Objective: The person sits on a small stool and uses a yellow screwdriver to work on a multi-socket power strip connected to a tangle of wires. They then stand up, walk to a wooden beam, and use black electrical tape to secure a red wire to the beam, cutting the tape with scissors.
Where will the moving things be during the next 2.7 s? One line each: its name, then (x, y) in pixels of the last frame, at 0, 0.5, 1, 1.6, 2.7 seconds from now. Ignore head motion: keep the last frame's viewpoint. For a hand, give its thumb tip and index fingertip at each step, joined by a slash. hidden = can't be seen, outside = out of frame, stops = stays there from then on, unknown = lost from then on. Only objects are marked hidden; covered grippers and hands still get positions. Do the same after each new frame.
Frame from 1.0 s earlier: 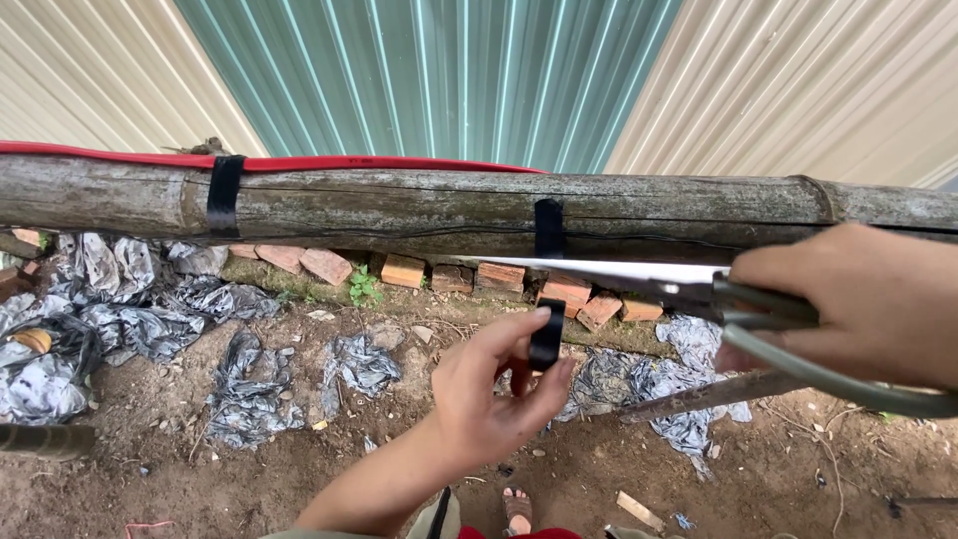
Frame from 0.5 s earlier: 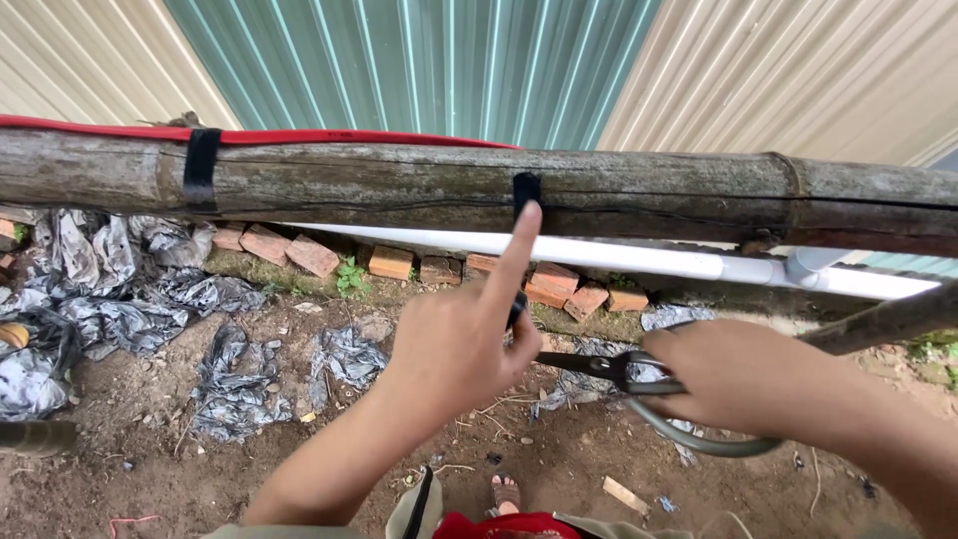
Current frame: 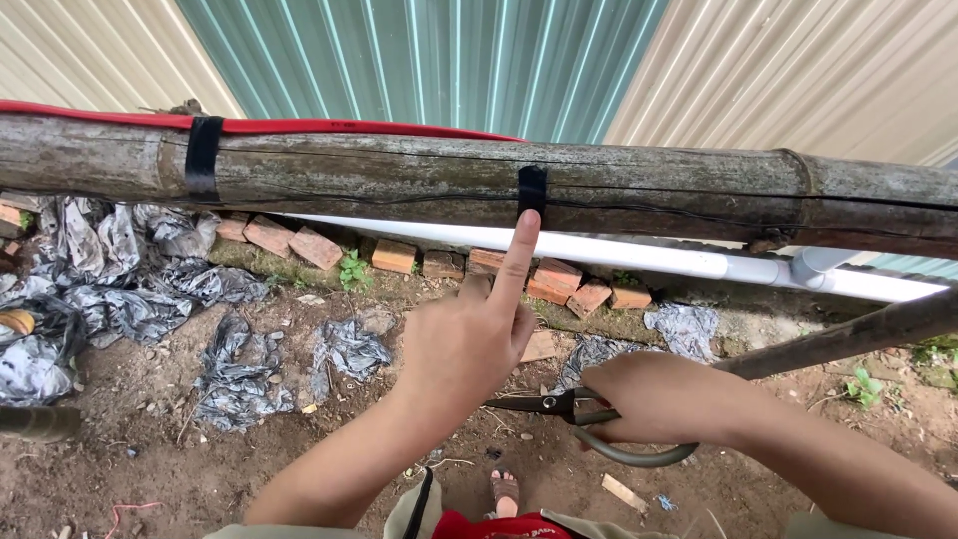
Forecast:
scissors with gray-green handles: (581, 406) (792, 181) (554, 108) (529, 125) (552, 98)
left hand: (521, 300)/(530, 225) (519, 284)/(536, 220) (529, 283)/(530, 212) (525, 280)/(530, 209) (519, 279)/(535, 219)
right hand: (581, 438)/(612, 424) (759, 268)/(830, 213) (512, 184)/(623, 155) (511, 179)/(591, 133) (511, 149)/(607, 154)

